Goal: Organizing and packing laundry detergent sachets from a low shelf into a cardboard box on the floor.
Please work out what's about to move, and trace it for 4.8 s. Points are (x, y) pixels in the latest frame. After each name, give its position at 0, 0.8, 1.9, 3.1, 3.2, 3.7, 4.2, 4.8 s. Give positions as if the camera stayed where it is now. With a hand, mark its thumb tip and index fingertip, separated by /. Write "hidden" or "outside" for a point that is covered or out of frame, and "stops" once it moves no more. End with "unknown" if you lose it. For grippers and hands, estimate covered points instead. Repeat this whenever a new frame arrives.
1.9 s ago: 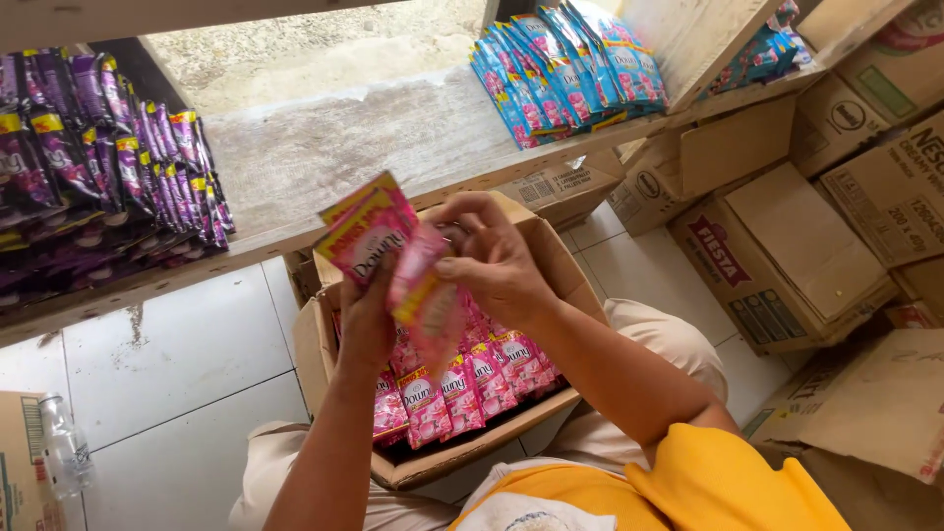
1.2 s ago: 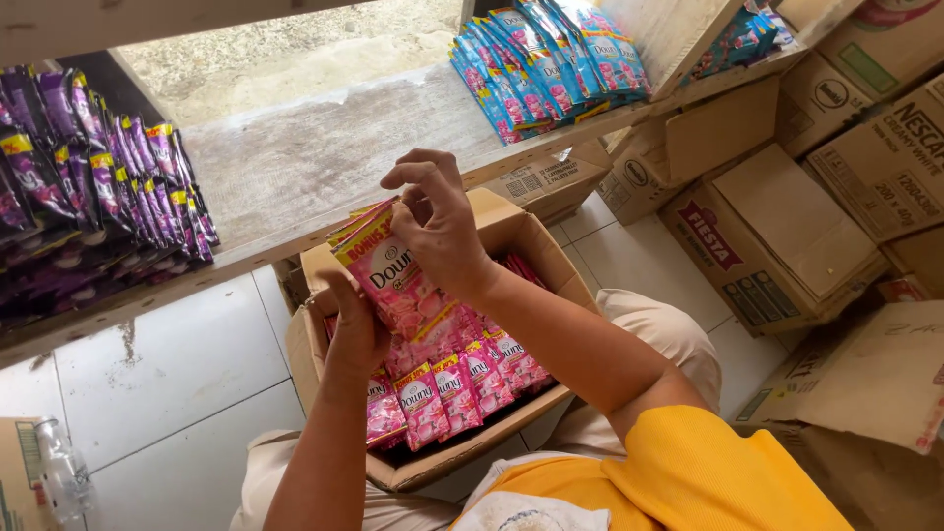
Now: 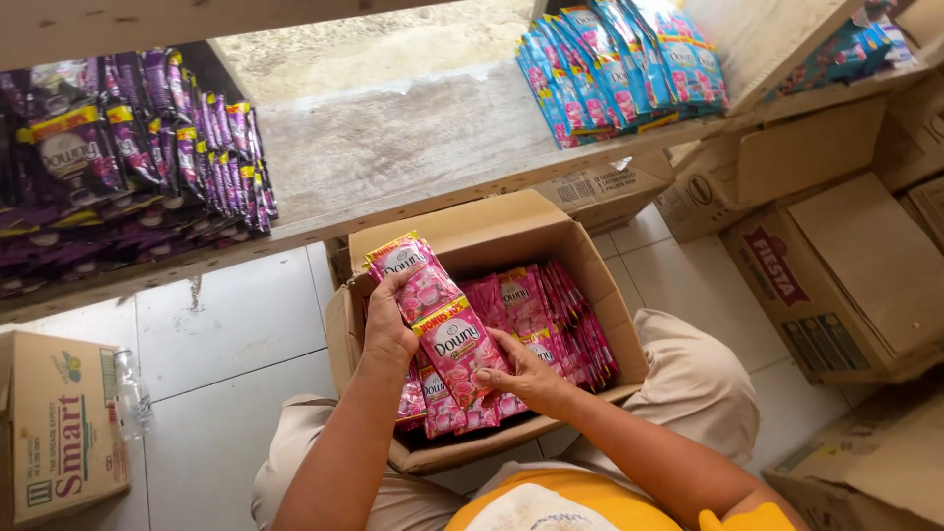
folded strip of pink Downy sachets: (438, 317) (299, 155) (296, 134) (312, 155) stops
folded strip of pink Downy sachets: hidden (444, 373) (444, 373) (499, 388) (487, 386) (458, 378) (484, 348) (519, 333)
left hand: (405, 272)/(415, 265) (296, 173)/(275, 173) (319, 220)/(297, 192) (482, 365)/(440, 344) (476, 365)/(440, 344) (456, 341)/(448, 332) (478, 337)/(477, 327) (491, 345)/(495, 343)
right hand: (483, 374)/(477, 334) (326, 202)/(336, 183) (315, 189)/(326, 143) (516, 392)/(511, 374) (514, 391)/(511, 377) (500, 367)/(496, 368) (465, 386)/(460, 358) (521, 312)/(522, 281)

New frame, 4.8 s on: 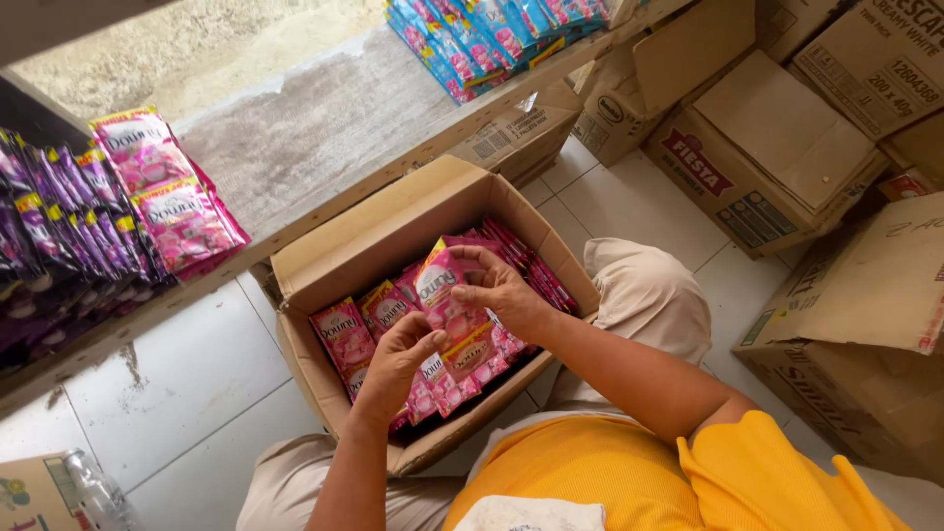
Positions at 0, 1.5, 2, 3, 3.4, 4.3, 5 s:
folded strip of pink Downy sachets: (454, 313) (411, 341) (424, 312) (183, 187) (166, 183) (165, 183) (157, 192)
left hand: (438, 331)/(443, 328) (379, 316)/(428, 316) (403, 338)/(395, 284) (205, 257)/(152, 238) (216, 265)/(170, 242) (227, 267)/(177, 241) (391, 342)/(393, 337)
right hand: (456, 290)/(450, 259) (425, 361)/(425, 347) (452, 258)/(420, 264) (181, 181)/(169, 131) (166, 187)/(162, 127) (194, 217)/(196, 169) (419, 343)/(429, 321)

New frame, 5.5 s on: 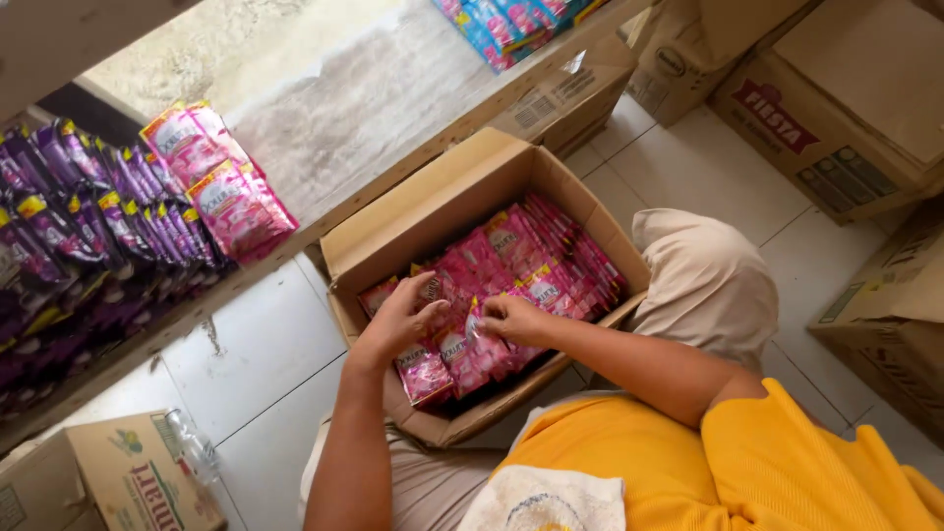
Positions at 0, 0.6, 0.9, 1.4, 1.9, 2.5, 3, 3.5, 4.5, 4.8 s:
long strip of pink Downy sachets: (475, 339) (404, 292) (403, 322) (409, 323) (437, 325) (272, 330) (266, 312) (174, 318) (139, 371) (145, 363)
left hand: (444, 305)/(431, 274) (399, 284)/(394, 261) (430, 344)/(418, 320) (474, 385)/(494, 358) (507, 409)/(541, 388) (259, 307)/(283, 240) (356, 284)/(340, 255) (191, 329)/(174, 290) (124, 375)/(169, 358) (192, 348)/(200, 302)
right hand: (477, 325)/(487, 322) (464, 240)/(458, 258) (446, 246)/(405, 298) (454, 263)/(452, 285) (456, 294)/(457, 311) (374, 296)/(371, 268) (315, 267)/(321, 229) (428, 293)/(406, 267) (448, 238)/(443, 231) (407, 219)/(404, 207)

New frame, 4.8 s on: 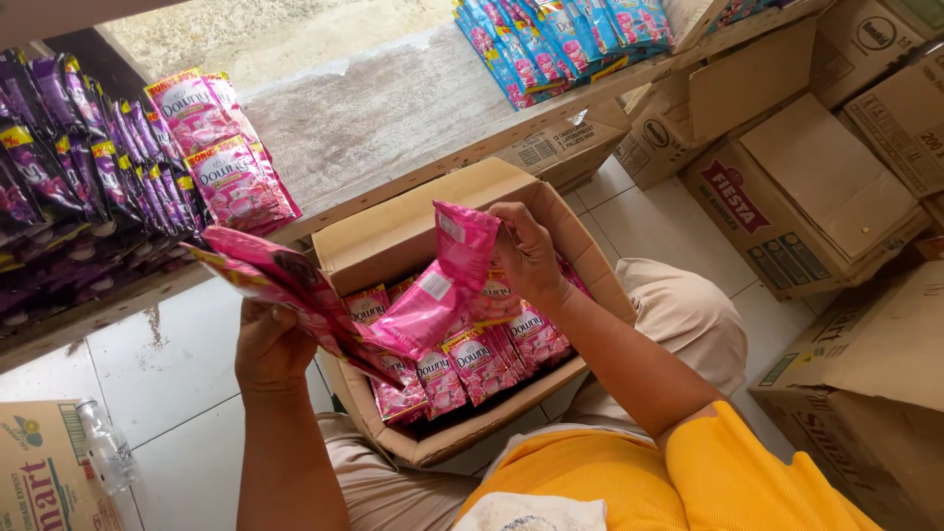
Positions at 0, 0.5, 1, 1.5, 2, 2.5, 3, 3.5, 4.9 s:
long strip of pink Downy sachets: (302, 302) (379, 290) (357, 275) (336, 279) (376, 284) (382, 278) (376, 281) (393, 294) (291, 141)
left hand: (279, 312)/(289, 270) (370, 285)/(360, 251) (355, 282)/(345, 250) (321, 287)/(317, 255) (350, 268)/(350, 251) (365, 276)/(355, 243) (363, 256)/(353, 234) (372, 253)/(364, 246) (337, 237)/(294, 194)
right hand: (488, 227)/(486, 216) (434, 226)/(426, 212) (383, 210)/(365, 201) (479, 288)/(470, 332) (450, 257)/(445, 252) (452, 198)/(424, 190) (417, 219)/(395, 203) (398, 292)/(408, 217) (293, 127)/(314, 84)

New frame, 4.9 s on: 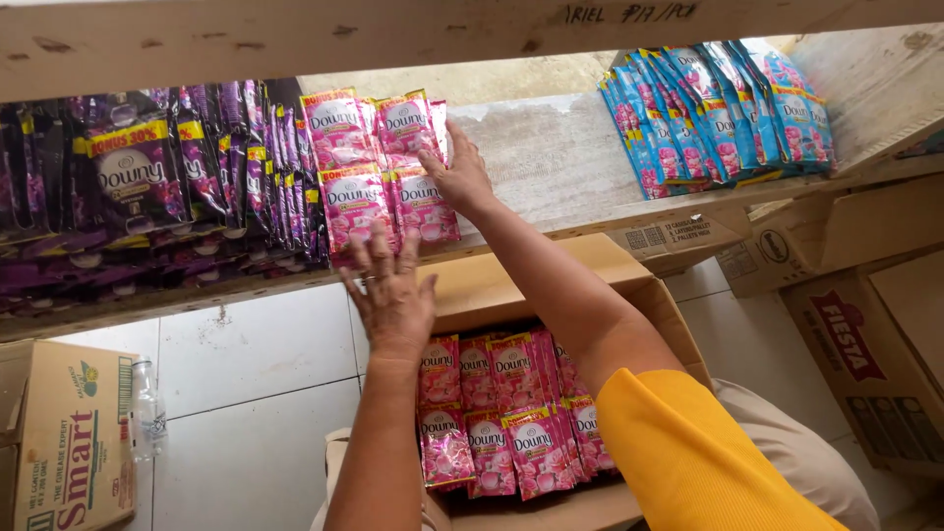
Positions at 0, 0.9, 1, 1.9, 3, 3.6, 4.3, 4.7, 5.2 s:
folded strip of pink Downy sachets: (348, 173) (372, 178) (375, 175) (375, 174) (366, 179) stops
left hand: (436, 279)/(409, 229) (427, 280)/(403, 235) (427, 280)/(400, 233) (419, 273)/(376, 225) (419, 280)/(370, 228) (409, 271)/(386, 246) (403, 272)/(388, 241) (407, 277)/(382, 237) (413, 276)/(392, 233)
right hand: (421, 156)/(452, 118) (379, 198)/(383, 168) (378, 194)/(390, 163) (435, 140)/(447, 141) (418, 148)/(439, 115) (440, 234)/(456, 195) (436, 259)/(451, 210) (433, 255)/(445, 213) (376, 192)/(386, 150)

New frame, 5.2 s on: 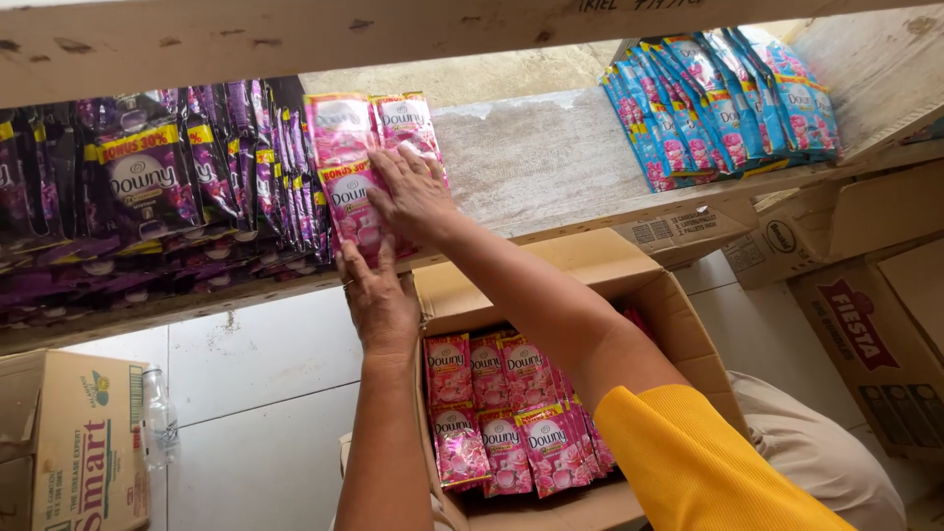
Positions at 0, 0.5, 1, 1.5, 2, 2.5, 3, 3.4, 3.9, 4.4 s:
short strip of pink Downy sachets: hidden hidden hidden hidden (656, 385) (634, 360) (595, 378) (567, 390) (569, 404) (575, 421)
left hand: (407, 275)/(385, 233) (411, 276)/(380, 232) outside outside (550, 453)/(541, 406) (547, 463)/(542, 417) (545, 466)/(537, 423) (543, 464)/(537, 425) (537, 434)/(533, 404) (551, 463)/(551, 446)
right hand: (368, 193)/(377, 150) (410, 238)/(413, 191) (578, 423)/(572, 400) (573, 416)/(568, 406) (574, 451)/(569, 440) (626, 384)/(655, 356) (603, 418)/(606, 408) (624, 395)/(627, 383) (601, 457)/(593, 446) (643, 371)/(651, 348)

